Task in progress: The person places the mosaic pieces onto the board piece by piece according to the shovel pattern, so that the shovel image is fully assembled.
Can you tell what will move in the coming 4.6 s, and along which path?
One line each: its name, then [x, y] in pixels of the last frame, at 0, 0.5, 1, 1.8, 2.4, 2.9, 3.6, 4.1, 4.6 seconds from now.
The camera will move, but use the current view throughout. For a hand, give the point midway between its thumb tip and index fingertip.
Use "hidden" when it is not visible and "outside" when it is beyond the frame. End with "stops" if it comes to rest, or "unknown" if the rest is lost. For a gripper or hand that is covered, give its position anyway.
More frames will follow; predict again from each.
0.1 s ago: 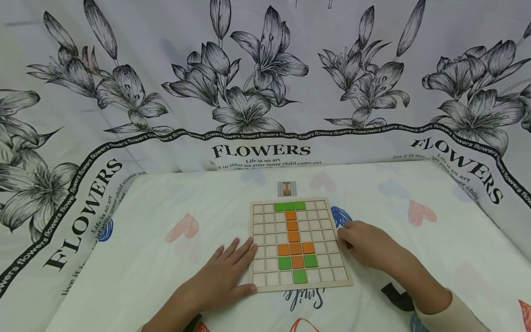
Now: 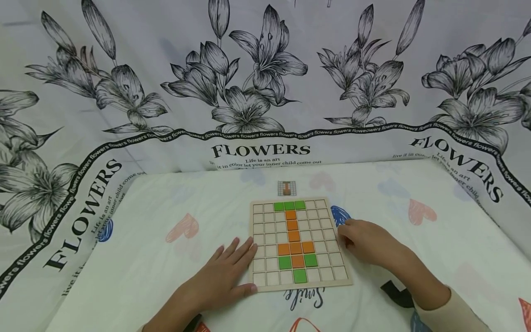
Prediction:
red quarter-circle mosaic piece: hidden [349, 239] [348, 238] hidden hidden hidden [287, 277] stops
right hand: [341, 245] [341, 241] [340, 243] [297, 273] [277, 283] [278, 285] [313, 284] [359, 245] [365, 246]

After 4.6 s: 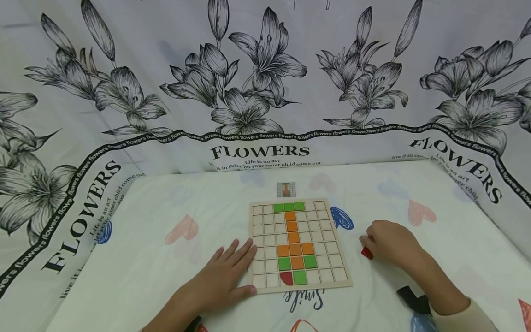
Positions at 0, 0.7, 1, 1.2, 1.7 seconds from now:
right hand: [365, 247] [358, 256] [355, 259] [353, 262] unknown

